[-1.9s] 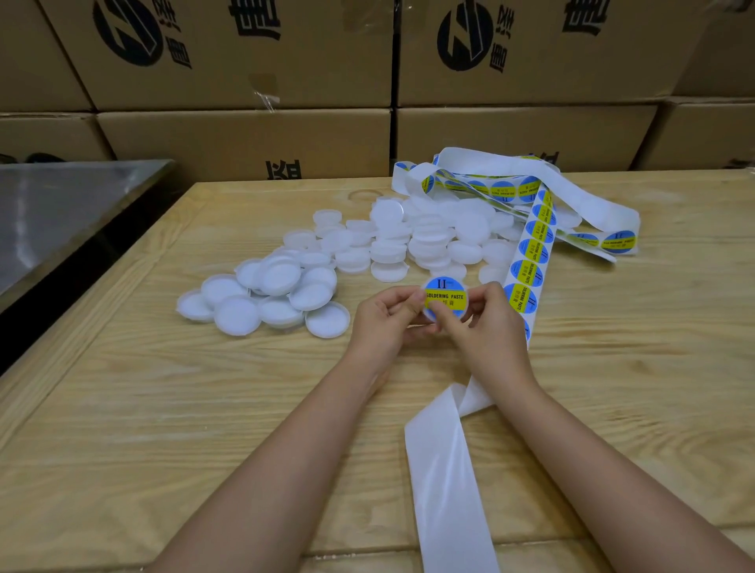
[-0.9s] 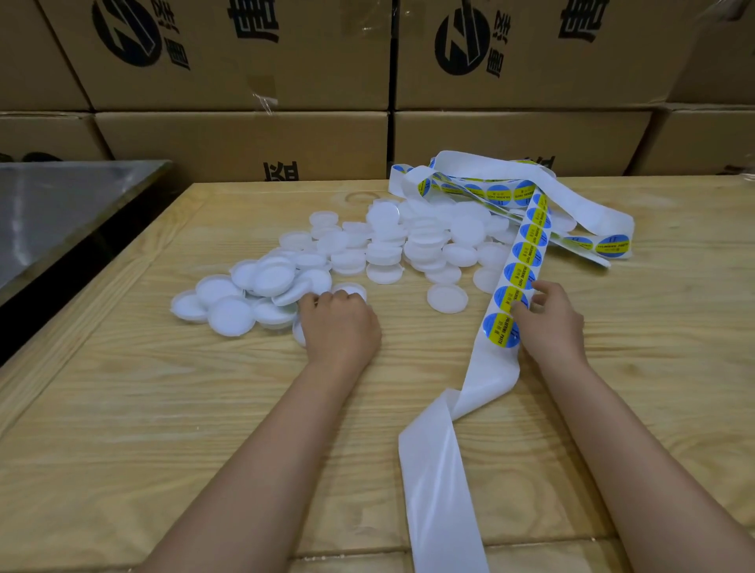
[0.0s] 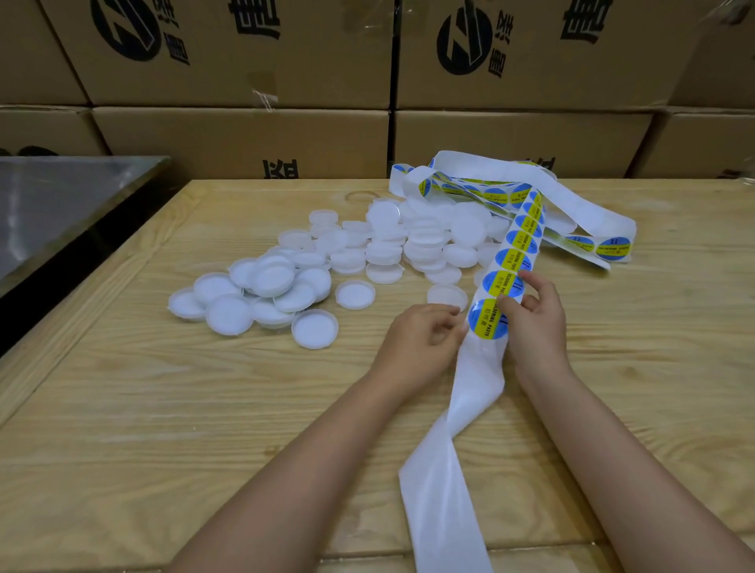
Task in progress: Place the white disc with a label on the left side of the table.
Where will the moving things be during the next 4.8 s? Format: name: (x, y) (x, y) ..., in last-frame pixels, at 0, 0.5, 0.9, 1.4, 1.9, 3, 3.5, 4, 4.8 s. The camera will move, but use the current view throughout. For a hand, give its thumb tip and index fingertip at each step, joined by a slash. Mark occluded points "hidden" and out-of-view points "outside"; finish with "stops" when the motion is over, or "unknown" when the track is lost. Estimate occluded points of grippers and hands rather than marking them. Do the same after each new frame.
long white backing strip with round labels: (510, 265) (493, 268) (496, 270) (520, 264) (527, 270) stops
round blue and yellow label: (487, 318) (462, 329) (468, 334) (459, 310) (455, 290) (477, 260) (475, 248) (468, 278) (449, 308)
round blue and yellow label: (503, 285) (474, 297) (475, 299) (498, 312) hidden hidden hidden hidden hidden
round blue and yellow label: (513, 260) (491, 270) (493, 272) (511, 285) hidden hidden hidden hidden hidden
left hand: (463, 323)/(464, 325) (462, 327)/(459, 300) (456, 322)/(453, 317) (442, 311)/(443, 310) (427, 294)/(437, 278) (425, 302)/(432, 290) (419, 295)/(439, 297) (419, 295)/(434, 296) (428, 297)/(443, 303)
right hand: (500, 302)/(515, 272) (475, 302)/(465, 294) (483, 310)/(471, 300) (512, 308)/(510, 294) (466, 298)/(468, 303) (456, 295)/(475, 273) (457, 297)/(477, 264) (481, 277)/(478, 288) (459, 299)/(462, 316)

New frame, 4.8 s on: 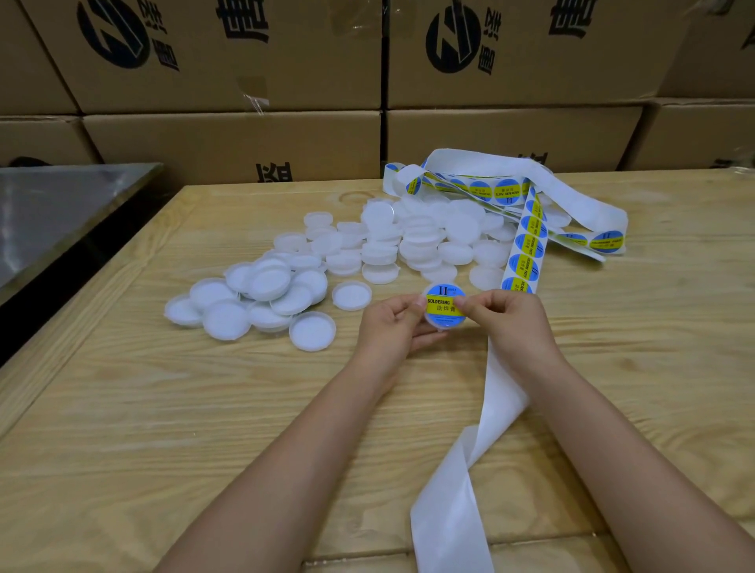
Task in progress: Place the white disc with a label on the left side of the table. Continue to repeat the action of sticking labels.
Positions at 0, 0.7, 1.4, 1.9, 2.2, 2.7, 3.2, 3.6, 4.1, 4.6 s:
white plastic disc: (445, 306) (440, 304) (443, 300) (453, 301) (440, 294) (452, 307) (277, 256) (271, 268) (267, 273) (267, 273)
white plastic disc: (486, 276) (486, 276) (486, 276) (486, 276) (486, 276) (486, 276) (486, 276) (486, 276) (486, 276) (429, 323)
round blue and yellow label: hidden hidden hidden hidden hidden hidden (504, 320) (501, 316) (487, 323) (481, 329)
left hand: (424, 296)/(439, 301) (424, 297)/(435, 302) (422, 295)/(435, 302) (434, 296)/(449, 304) (416, 289)/(427, 287) (425, 295)/(438, 302) (283, 267)/(279, 264) (270, 280)/(272, 276) (433, 328)/(441, 309) (422, 326)/(432, 308)
right hand: (455, 297)/(459, 314) (451, 299)/(464, 304) (456, 287)/(458, 301) (435, 288)/(460, 298) (434, 295)/(456, 298) (484, 269)/(478, 315) (527, 287)/(530, 272) (501, 306)/(504, 298) (474, 318)/(477, 288) (445, 324)/(425, 316)

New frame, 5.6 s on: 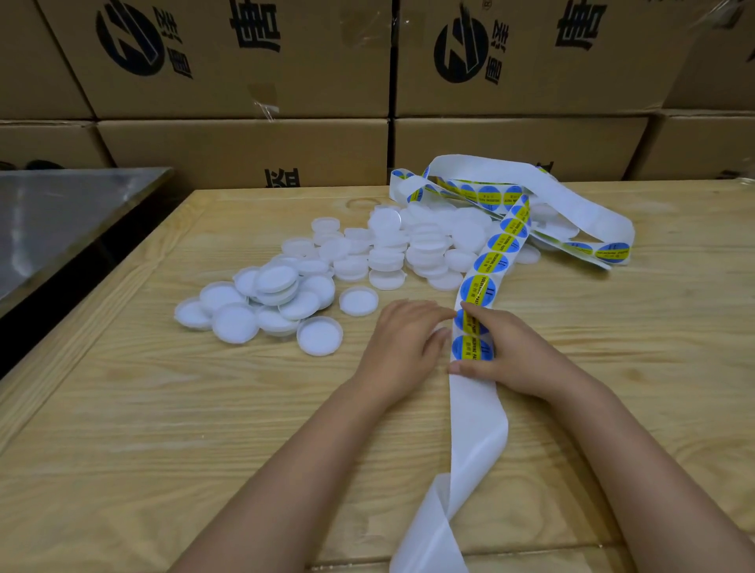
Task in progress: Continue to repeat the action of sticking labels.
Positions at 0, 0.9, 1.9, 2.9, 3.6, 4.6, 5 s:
long white backing strip with round labels: (487, 274) (486, 278) (511, 280) stops
white plastic disc: hidden hidden (411, 334) (430, 321) (435, 313) stops
round blue and yellow label: (472, 350) (447, 360) (441, 299) (450, 270) (453, 288) (438, 317) (438, 317)
round blue and yellow label: (472, 320) (460, 330) (485, 332) (485, 332) (485, 332) hidden hidden
left hand: (440, 327)/(450, 310) (460, 348)/(447, 342) (425, 309)/(421, 299) (447, 346)/(437, 284) (413, 306)/(427, 303) (420, 308)/(429, 307) (422, 310)/(428, 310)
right hand: (446, 367)/(457, 303) (469, 316)/(462, 335) (457, 305)/(459, 308) (441, 319)/(452, 284) (468, 291)/(467, 298) (453, 311)/(456, 324) (453, 312)/(459, 322)

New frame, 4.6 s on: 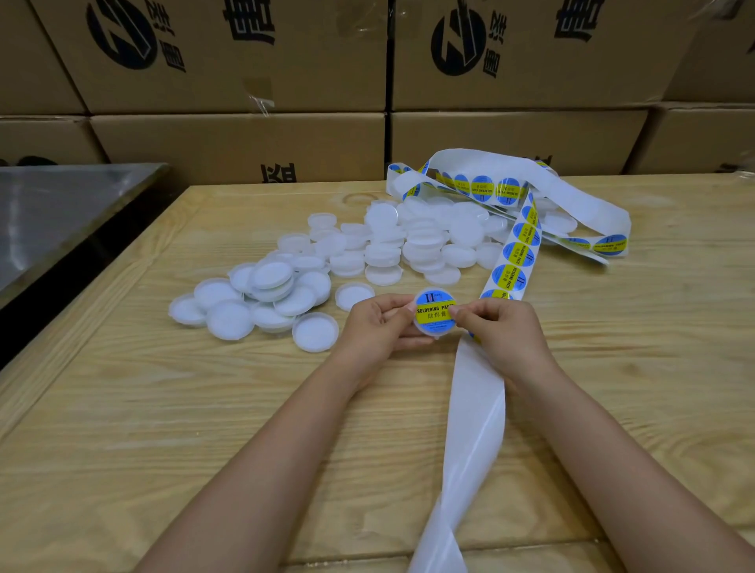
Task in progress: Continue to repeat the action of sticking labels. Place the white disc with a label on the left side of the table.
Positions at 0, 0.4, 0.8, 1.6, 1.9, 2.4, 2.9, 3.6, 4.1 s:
white plastic disc: (434, 313) (434, 313) (436, 311) (439, 316) (440, 308) (438, 305) (441, 305) (230, 263) (240, 283)
left hand: (416, 304)/(425, 303) (419, 305)/(424, 305) (421, 304)/(422, 301) (419, 304)/(434, 298) (422, 302)/(428, 303) (414, 298)/(423, 301) (418, 298)/(426, 302) (227, 255)/(230, 258) (242, 276)/(242, 280)
right hand: (449, 307)/(452, 319) (450, 307)/(456, 317) (447, 297)/(467, 307) (446, 288)/(462, 317) (429, 297)/(440, 315) (456, 293)/(438, 304) (427, 299)/(438, 313) (492, 304)/(500, 277) (491, 311)/(493, 291)

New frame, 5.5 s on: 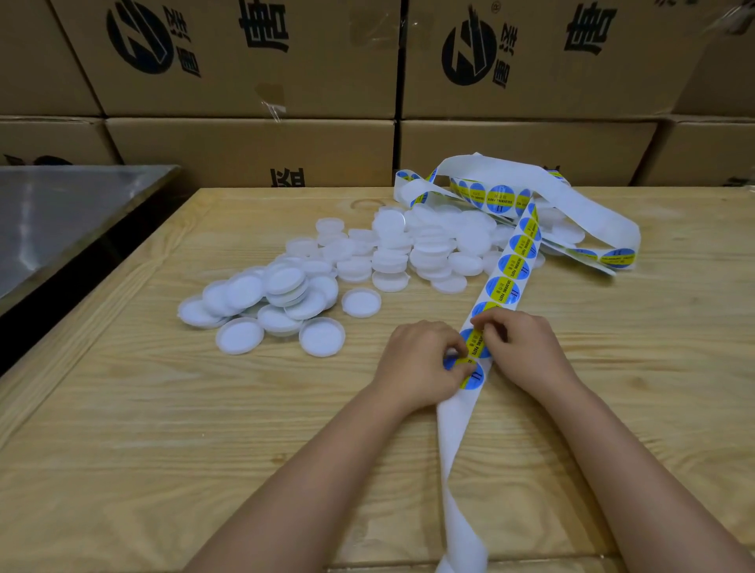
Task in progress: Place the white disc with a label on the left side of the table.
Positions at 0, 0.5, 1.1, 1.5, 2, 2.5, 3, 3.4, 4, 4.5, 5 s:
white plastic disc: (390, 281) (390, 281) (390, 281) (390, 281) (391, 281) (432, 287) (451, 312) (443, 320) stops
round blue and yellow label: (468, 373) (465, 368) (445, 308) (455, 301) (470, 296) (482, 267) (474, 246) (461, 246) (447, 319) stops
left hand: (471, 361)/(468, 348) (469, 356)/(467, 338) (431, 308)/(423, 309) (432, 305)/(436, 295) (405, 304)/(399, 288) (419, 298)/(423, 301) (434, 323)/(449, 311) (421, 311)/(443, 315) (424, 313)/(445, 312) (429, 310)/(448, 310) (428, 312)/(443, 316)
right hand: (488, 327)/(470, 323) (480, 324)/(466, 323) (480, 328)/(470, 322) (467, 306)/(467, 310) (486, 302)/(482, 305) (470, 303)/(480, 276) (426, 334)/(470, 257) (429, 335)/(457, 261) (459, 308)/(463, 326) (458, 308)/(461, 326) (455, 314)/(460, 323)

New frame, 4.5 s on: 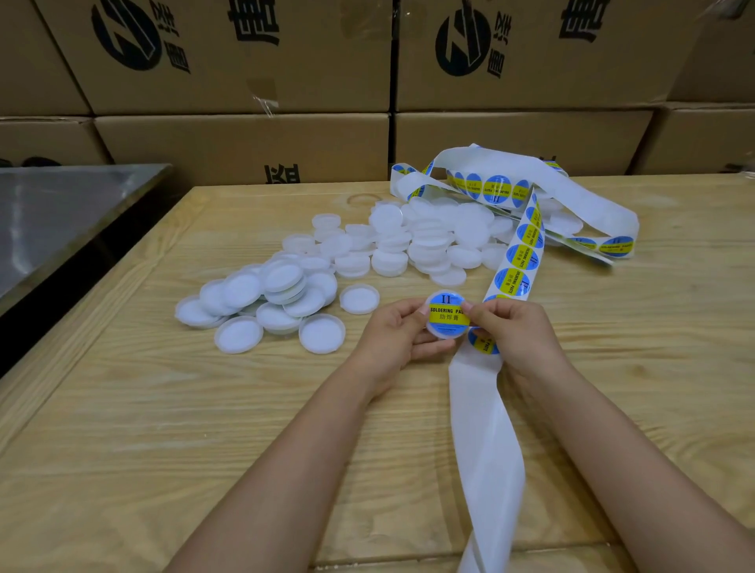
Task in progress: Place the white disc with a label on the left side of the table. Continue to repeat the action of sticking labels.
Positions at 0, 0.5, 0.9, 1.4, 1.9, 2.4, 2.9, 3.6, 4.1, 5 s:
long white backing strip with round labels: (513, 282) (513, 282) (513, 282) (513, 282) (513, 282) (513, 282) (512, 276) (509, 280) (501, 279) (496, 283)
white plastic disc: (447, 315) (443, 316) (442, 308) (463, 314) (446, 297) (449, 312) (407, 287) (226, 296) (218, 297) (218, 297)
round blue and yellow label: (447, 314) (443, 315) (442, 308) (463, 314) (446, 297) (449, 312) (410, 289) hidden hidden hidden
left hand: (429, 303)/(449, 303) (428, 306)/(443, 310) (424, 302)/(441, 304) (445, 309)/(458, 304) (420, 290)/(440, 293) (427, 305)/(445, 301) (399, 279)/(408, 270) (230, 279)/(228, 288) (406, 298)/(413, 285) (475, 357)/(477, 330)
right hand: (458, 300)/(462, 318) (455, 306)/(460, 316) (460, 298)/(476, 276) (461, 286)/(483, 309) (437, 308)/(460, 297) (464, 297)/(475, 314) (467, 295)/(485, 281) (496, 315)/(499, 292) (489, 328)/(478, 303) (492, 312)/(476, 304)

